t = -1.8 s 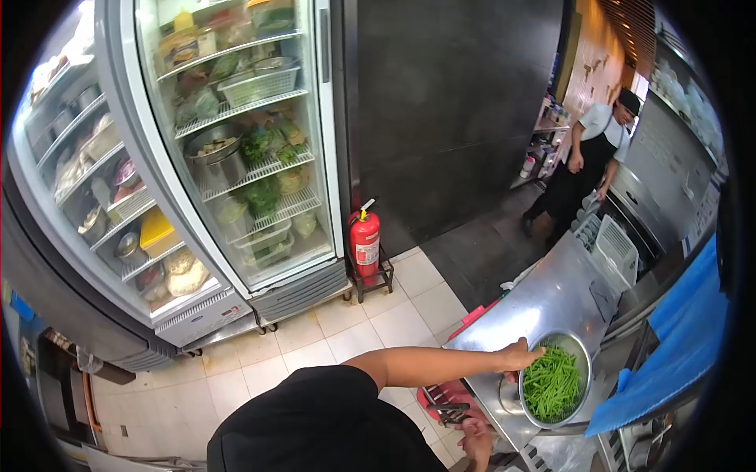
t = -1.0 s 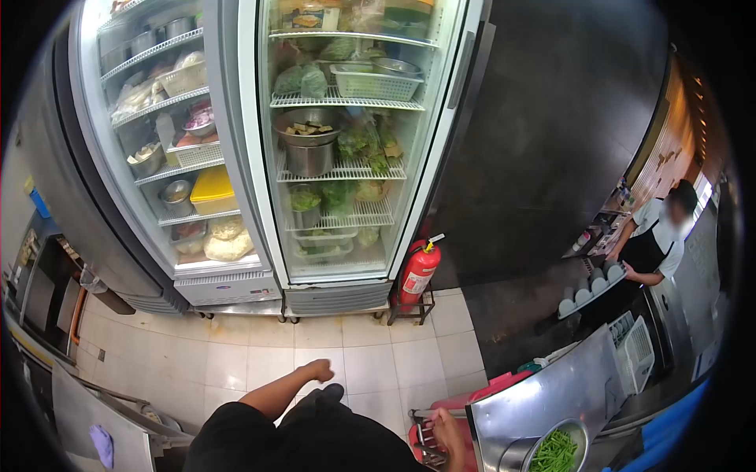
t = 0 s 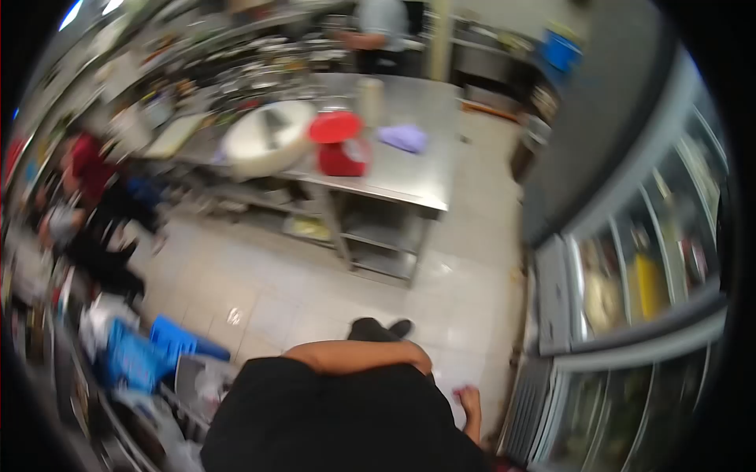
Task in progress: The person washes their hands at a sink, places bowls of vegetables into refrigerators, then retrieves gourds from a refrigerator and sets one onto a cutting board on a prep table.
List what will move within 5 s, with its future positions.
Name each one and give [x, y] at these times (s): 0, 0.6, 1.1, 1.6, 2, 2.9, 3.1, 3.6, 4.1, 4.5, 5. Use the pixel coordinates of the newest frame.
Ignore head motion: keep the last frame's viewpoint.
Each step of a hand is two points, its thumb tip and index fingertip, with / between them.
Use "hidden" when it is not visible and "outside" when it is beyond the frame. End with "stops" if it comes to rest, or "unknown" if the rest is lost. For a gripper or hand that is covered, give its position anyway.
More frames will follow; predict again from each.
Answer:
white-framed glass fridge door: [626, 413] [626, 413] [626, 413] [626, 413] [626, 413] hidden hidden [660, 427] [642, 449] [641, 451] [662, 409]
left hand: [425, 389]/[425, 377] [416, 396]/[423, 378] [397, 371]/[406, 377] [435, 351]/[447, 349] [433, 345]/[445, 339] [498, 375]/[501, 358] [496, 370]/[499, 355] [486, 369]/[491, 360] [459, 376]/[477, 379] [453, 404]/[475, 405] [457, 424]/[467, 423]
right hand: [459, 390]/[455, 394] [427, 440]/[410, 430] [401, 432]/[381, 416] [430, 423]/[409, 406] [500, 449]/[489, 436] unknown

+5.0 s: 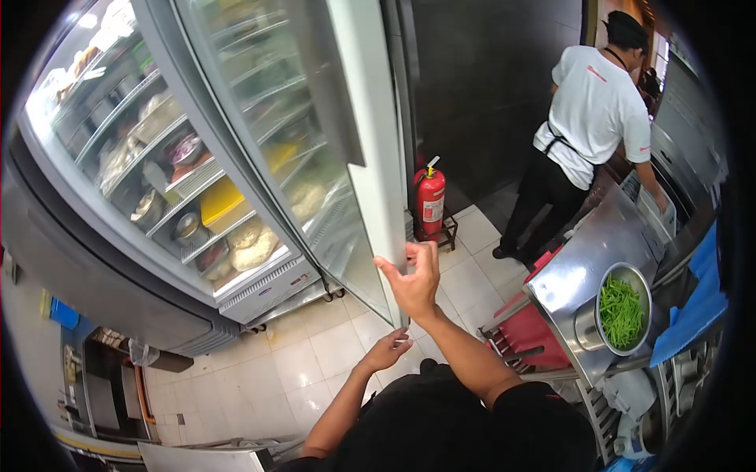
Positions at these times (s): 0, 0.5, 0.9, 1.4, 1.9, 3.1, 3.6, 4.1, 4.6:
steel colander of green beans: [622, 309] [622, 309] [622, 309] [622, 309] [654, 270] [634, 272] stops
steel pot of chopped dark greens: [587, 324] [587, 324] [587, 324] [587, 324] [587, 324] [608, 311] [574, 278] [456, 236] [400, 222]
white-framed glass fridge door: [301, 147] [324, 134] [296, 165] [190, 208] [190, 208] [190, 208] [190, 208] [190, 208] [198, 195]
left hand: [411, 343]/[406, 329] [414, 351]/[410, 341] [479, 278]/[472, 258] [472, 243]/[468, 245] [424, 258]/[421, 263] [384, 283]/[383, 286] [383, 288]/[380, 285] [352, 275]/[348, 274] [333, 256]/[326, 264]
right hand: [381, 260]/[407, 248] [424, 193]/[438, 183] [441, 252]/[448, 224] [606, 355]/[615, 344] [653, 303]/[661, 301] [627, 325]/[624, 328] [599, 297]/[600, 285] [483, 235]/[478, 225] [420, 213]/[422, 207]

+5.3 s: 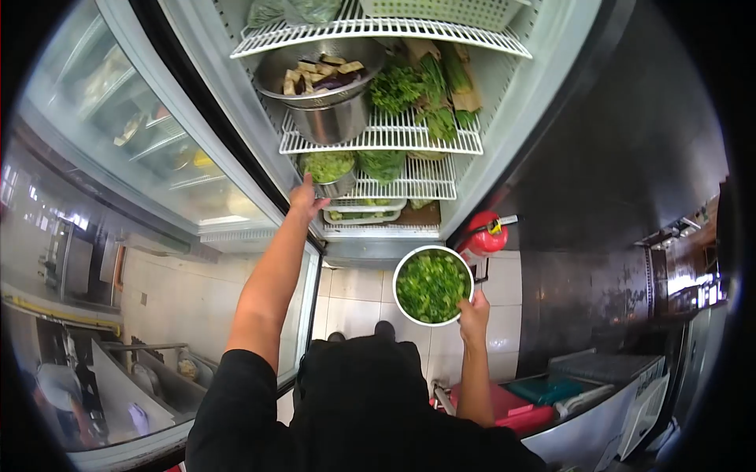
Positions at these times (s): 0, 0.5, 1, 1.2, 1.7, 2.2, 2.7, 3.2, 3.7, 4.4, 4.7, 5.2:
steel pot of chopped dark greens: [433, 286] [431, 286] [420, 279] [430, 277] [414, 257] [374, 260] [345, 224] [331, 204] [330, 188] stops
white-framed glass fridge door: [136, 236] [136, 236] [136, 236] [136, 236] [136, 236] [136, 236] [136, 236] [136, 236] [107, 220] [115, 176] [115, 185] [118, 167]
steel pot of shredded cabbage: [328, 171] [325, 177] [342, 239] [335, 235] [347, 229] [350, 230] [338, 191] [322, 173] [322, 165] stops
left hand: [308, 171]/[312, 181] [310, 195]/[313, 195] [310, 252]/[314, 249] [308, 249]/[311, 246] [315, 242]/[322, 243] [320, 245]/[323, 250] [307, 222]/[307, 229] [311, 313]/[311, 316] [287, 367]/[287, 369] [293, 366]/[296, 362] [283, 363]/[286, 358] [277, 359]/[281, 354]
right hand: [460, 302]/[461, 295] [458, 299]/[464, 301] [445, 292]/[451, 292] [456, 291]/[461, 289] [440, 269]/[444, 269] [396, 252]/[402, 255] [375, 211]/[384, 216] [354, 186]/[360, 192] [357, 159]/[359, 173] [359, 77]/[364, 95] [353, 58]/[364, 62] [384, 85]/[393, 88]

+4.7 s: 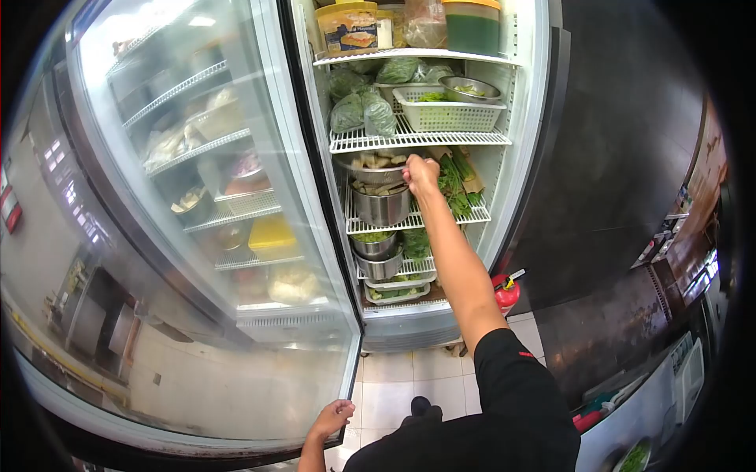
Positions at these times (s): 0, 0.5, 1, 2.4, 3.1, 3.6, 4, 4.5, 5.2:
white-framed glass fridge door: [195, 236] [204, 224] [204, 227] [185, 219] [372, 392] outside [470, 425] [340, 139] [340, 139]
steel colander of cut eggplant: [377, 163] [393, 177] [395, 198] [381, 171] stops
left hand: [352, 408]/[352, 406] [346, 404]/[347, 403] [345, 403]/[347, 404] [354, 408]/[356, 407] [388, 462]/[377, 447] [407, 460]/[402, 442] [437, 442]/[440, 430] [391, 452]/[391, 441] [335, 431]/[326, 428]
right hand: [409, 159]/[415, 161] [433, 174]/[439, 176] [441, 202]/[445, 201] [418, 168]/[418, 175] [605, 424]/[595, 425] [616, 453]/[607, 454] unknown

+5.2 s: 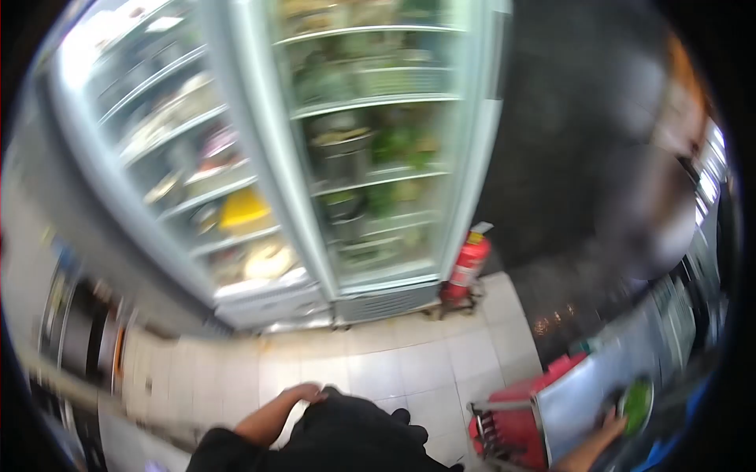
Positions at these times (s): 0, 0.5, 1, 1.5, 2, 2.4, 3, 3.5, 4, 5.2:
steel colander of green beans: [635, 407] [618, 384] [484, 354] [403, 348] [377, 338] [376, 328] [335, 316] [268, 305] [238, 329] [182, 397]
grey-framed glass fridge door: [195, 165] [195, 165] [195, 165] [195, 165] [195, 165] [195, 165] [195, 165] [195, 165] [171, 148] [128, 227]
left hand: [326, 397]/[316, 396] [311, 305]/[308, 307] [285, 221]/[288, 212] [289, 218]/[291, 208] [293, 215]/[293, 204] [292, 218]/[291, 207] [231, 284]/[222, 289] [158, 248]/[155, 250] [159, 248]/[156, 248] [150, 320]/[147, 287]
right hand: [627, 411]/[623, 403] [604, 408]/[597, 399] [476, 388]/[468, 384] [413, 373]/[417, 371] [514, 177]/[497, 165] [482, 77]/[472, 68] [457, 147]/[454, 142] [270, 325]/[273, 328] [241, 350]/[247, 354] [184, 424]/[189, 424]

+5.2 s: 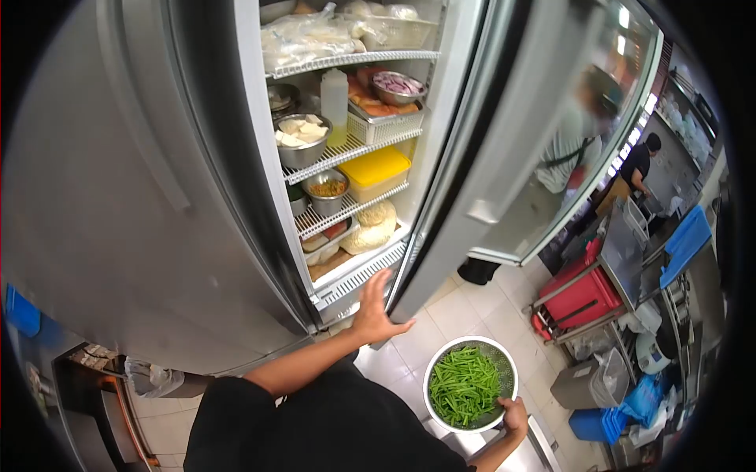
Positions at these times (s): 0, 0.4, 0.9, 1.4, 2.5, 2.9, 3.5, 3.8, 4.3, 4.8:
steel colander of green beans: [470, 385] [471, 412] [452, 390] [407, 250] [388, 149] stops
grey-framed glass fridge door: [496, 153] [546, 195] [547, 205] [543, 38] stops
small steel cup of cut gourd: outside outside outside outside outside outside outside outside [421, 107] [457, 217]
left hand: [411, 320]/[387, 273] [489, 333]/[483, 281] [502, 320]/[503, 272] [350, 279]/[339, 256] [350, 258]/[345, 255] [345, 255]/[342, 254] [343, 258]/[341, 255] [349, 260]/[348, 256] [358, 267]/[357, 264] [377, 314]/[380, 303]
right hand: [501, 399]/[497, 399] [499, 428]/[496, 424] [479, 413]/[474, 411] [436, 275]/[428, 280] [423, 91]/[420, 102] outside outside outside [437, 120]/[451, 109] [458, 238]/[474, 233]

